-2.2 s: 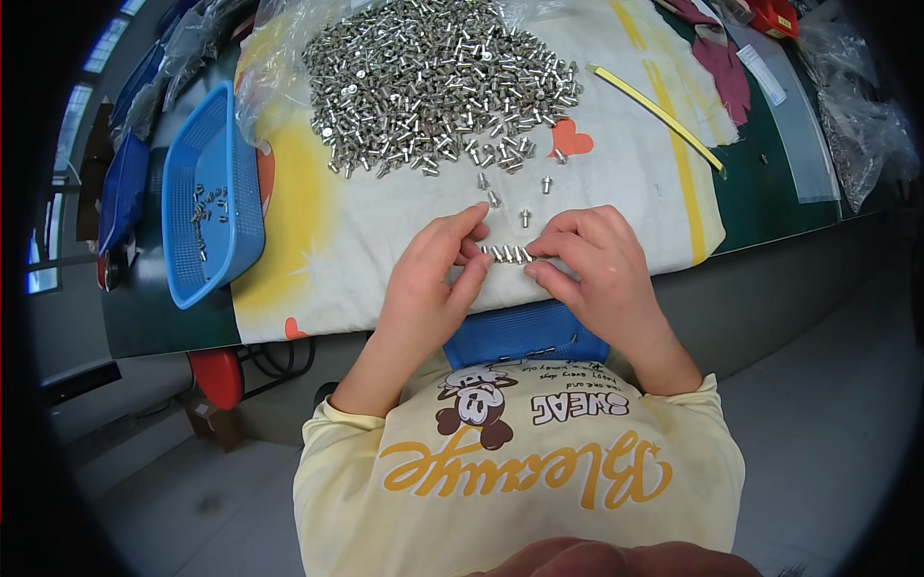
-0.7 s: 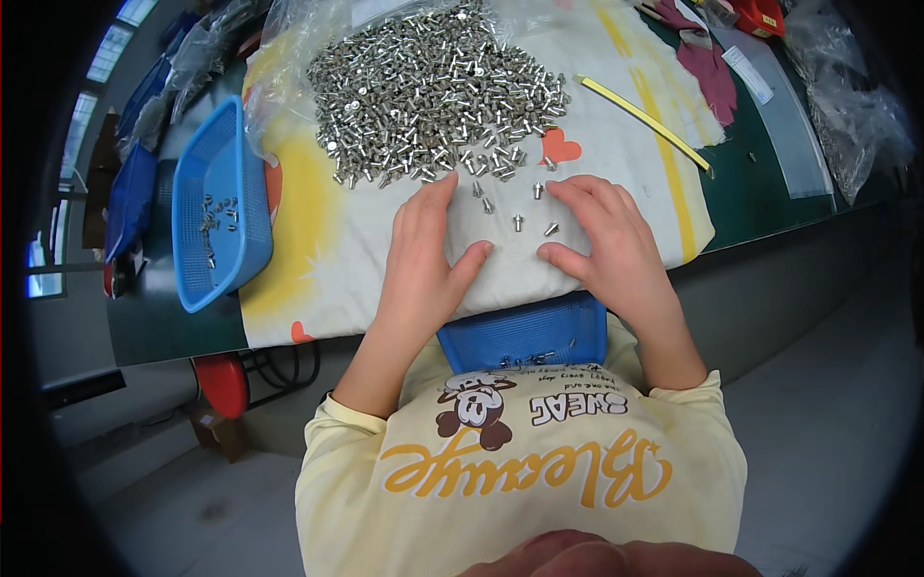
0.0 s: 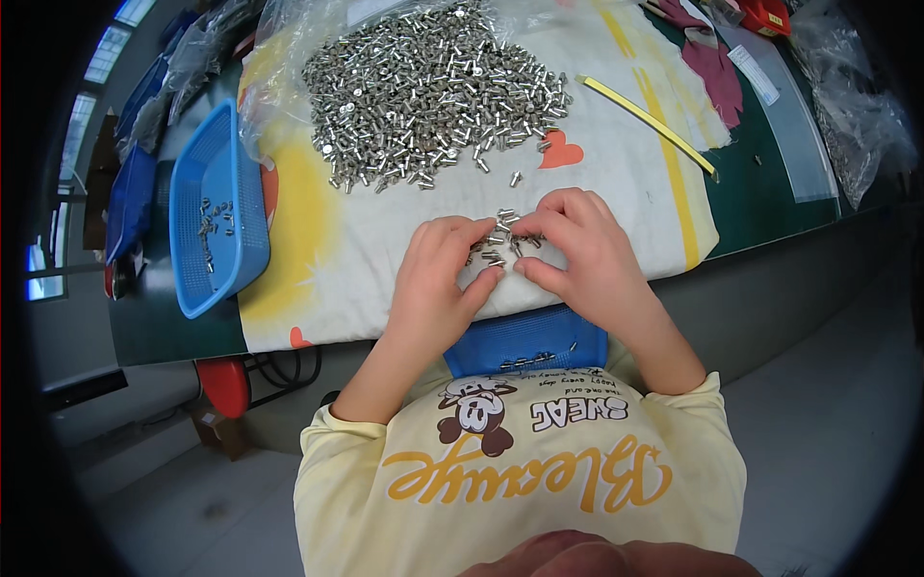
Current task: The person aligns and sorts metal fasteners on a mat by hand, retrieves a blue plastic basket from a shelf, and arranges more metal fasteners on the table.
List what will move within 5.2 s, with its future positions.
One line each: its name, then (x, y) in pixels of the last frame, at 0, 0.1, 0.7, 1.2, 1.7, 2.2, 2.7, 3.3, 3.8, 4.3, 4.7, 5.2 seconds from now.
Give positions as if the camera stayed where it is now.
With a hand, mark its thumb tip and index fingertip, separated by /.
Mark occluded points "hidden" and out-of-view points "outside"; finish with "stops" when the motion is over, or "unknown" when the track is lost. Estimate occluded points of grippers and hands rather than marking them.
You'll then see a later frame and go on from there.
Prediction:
small bunch of silver screws: (498, 248) (500, 250) (496, 262) (502, 263) (497, 264) (502, 266) (503, 267) (503, 267) (503, 267) (502, 265) (500, 268) (488, 274)
left hand: (492, 273)/(491, 222) (495, 268)/(496, 229) (481, 270)/(503, 227) (497, 290)/(494, 230) (481, 279)/(477, 222) (487, 277)/(480, 220) (480, 274)/(472, 216) (442, 244)/(430, 190) (454, 263)/(457, 207) (479, 276)/(482, 216) (462, 277)/(464, 216) (435, 278)/(454, 220)
right hand: (531, 265)/(521, 232) (529, 262)/(522, 233) (529, 273)/(523, 260) (521, 275)/(509, 248) (513, 274)/(502, 249) (521, 280)/(508, 253) (533, 268)/(527, 238) (541, 259)/(537, 241) (550, 278)/(540, 267) (533, 281)/(523, 256) (532, 287)/(520, 255) (522, 302)/(505, 268)

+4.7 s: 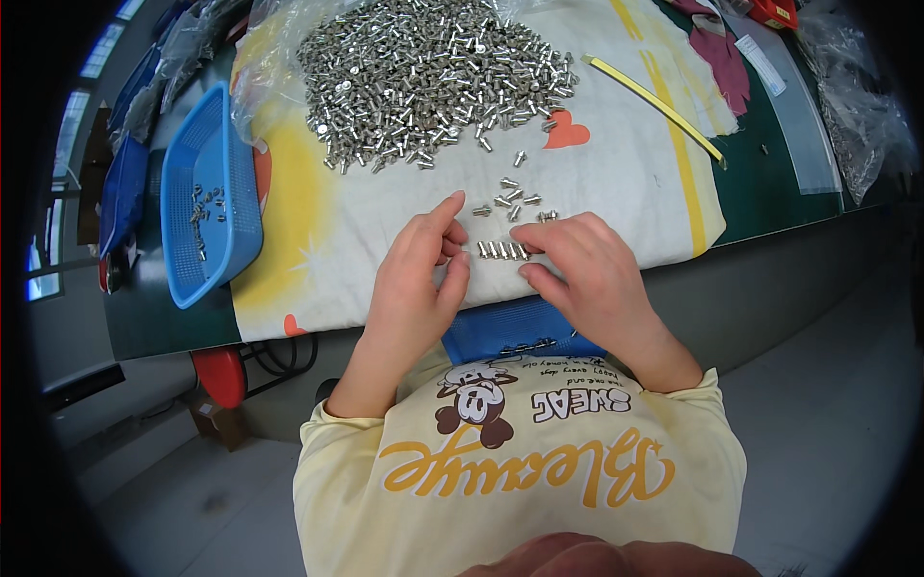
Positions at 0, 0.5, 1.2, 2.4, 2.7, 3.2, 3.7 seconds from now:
left hand: (462, 260)/(465, 196) (434, 261)/(454, 201) (458, 261)/(483, 203) (487, 266)/(490, 207) (474, 267)/(473, 207) (482, 263)/(480, 248) (484, 269)/(475, 235)
right hand: (535, 271)/(523, 237) (524, 286)/(508, 250) (545, 265)/(531, 227) (548, 258)/(540, 244) (531, 271)/(522, 244) (518, 266)/(516, 231) (517, 275)/(515, 237)

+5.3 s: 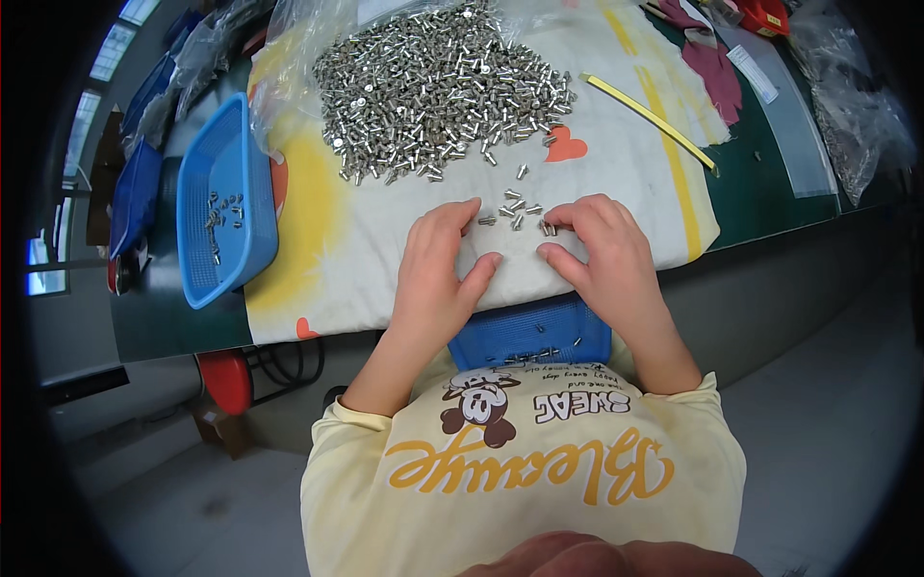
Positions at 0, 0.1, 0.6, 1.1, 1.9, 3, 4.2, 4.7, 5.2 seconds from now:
small bunch of silver screws: (517, 212) (518, 214) (513, 248) (502, 262) (501, 267) (489, 265) (499, 264) (493, 264) (486, 265)
left hand: (496, 267)/(487, 213) (505, 249)/(495, 187) (498, 267)/(500, 208) (480, 268)/(498, 217) (484, 278)/(489, 223) (471, 275)/(483, 223) (477, 279)/(492, 226) (473, 279)/(486, 227) (468, 280)/(477, 228)
right hand: (549, 250)/(558, 222) (538, 244)/(544, 216) (530, 261)/(524, 242) (519, 271)/(518, 255) (516, 281)/(515, 258) (514, 279)/(511, 268) (525, 279)/(526, 259) (550, 224)/(546, 205) (535, 218)/(532, 198)

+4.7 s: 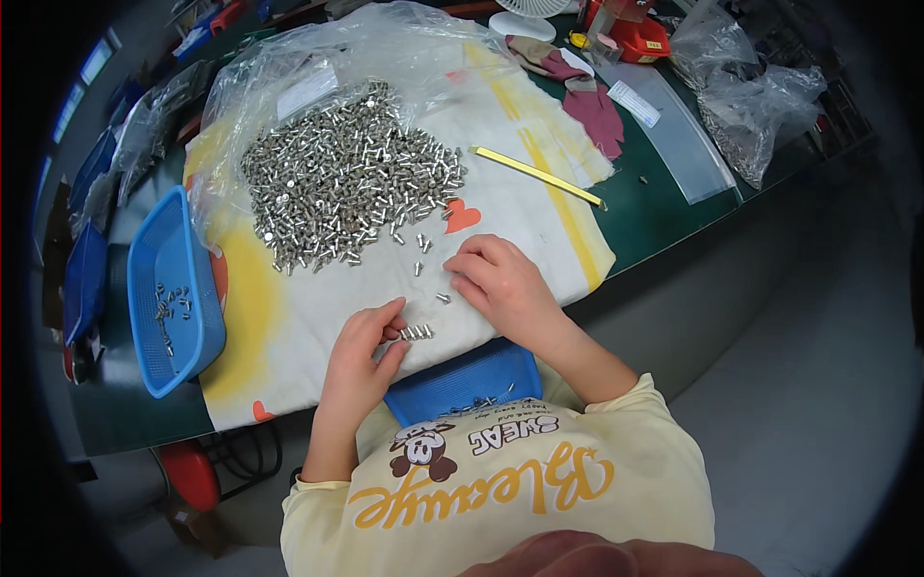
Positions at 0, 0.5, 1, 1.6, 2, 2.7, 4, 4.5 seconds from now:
left hand: (400, 349)/(402, 301) (395, 351)/(394, 303) (395, 352)/(394, 303) (395, 354)/(388, 324) (387, 357)/(378, 344) (393, 356)/(388, 340) (420, 350)/(381, 291) (414, 358)/(388, 304)
right hand: (457, 288)/(450, 273) (443, 286)/(437, 269) (436, 344)/(428, 324) (441, 338)/(437, 327) (429, 353)/(420, 339) unknown

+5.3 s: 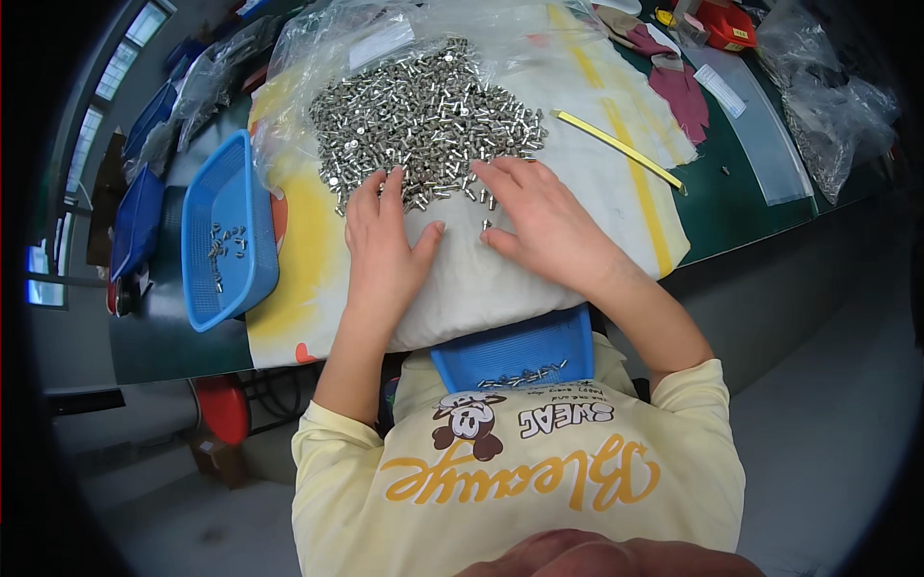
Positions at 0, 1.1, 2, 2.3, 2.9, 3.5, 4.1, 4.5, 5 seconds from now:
small bunch of silver screws: hidden hidden (476, 248) (471, 266) (470, 282) (476, 286) (490, 282) stops
large pile of silver screws: (422, 125) (430, 140) (428, 147) (430, 161) stops
left hand: (434, 230)/(390, 170) (419, 145)/(396, 112) (471, 269)/(461, 222) (469, 289)/(459, 264) (467, 294)/(460, 240) (469, 300)/(467, 241) (479, 297)/(474, 234) stops
right hand: (493, 231)/(483, 161) (427, 152)/(425, 112) (493, 264)/(480, 228) (503, 284)/(501, 264) (487, 293)/(481, 274) (499, 299)/(485, 287) (525, 293)/(512, 281) (518, 290)/(507, 273) (525, 274)/(529, 264)

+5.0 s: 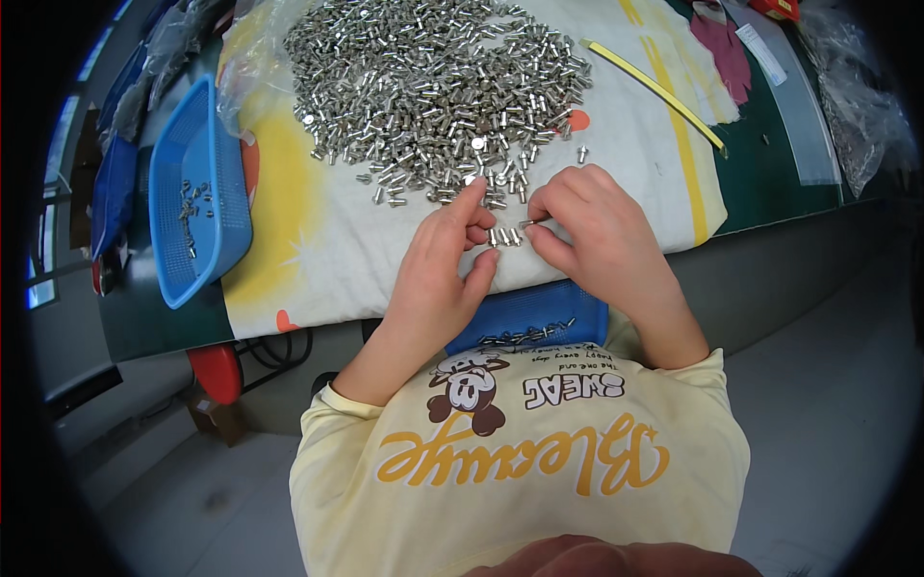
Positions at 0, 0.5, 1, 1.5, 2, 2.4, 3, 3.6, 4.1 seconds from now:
left hand: (490, 257)/(481, 177) (499, 253)/(495, 181) (498, 255)/(496, 183) (473, 262)/(468, 184) (470, 251)/(473, 182) (481, 257)/(480, 188) (491, 255)/(481, 183) (486, 254)/(473, 185) (492, 259)/(463, 183)
right hand: (541, 228)/(548, 217) (536, 242)/(537, 225) (527, 256)/(543, 235) (535, 256)/(539, 241) (527, 258)/(530, 244) (533, 257)/(537, 240) (547, 245)/(548, 227) (519, 252)/(529, 239) (520, 256)/(526, 233)

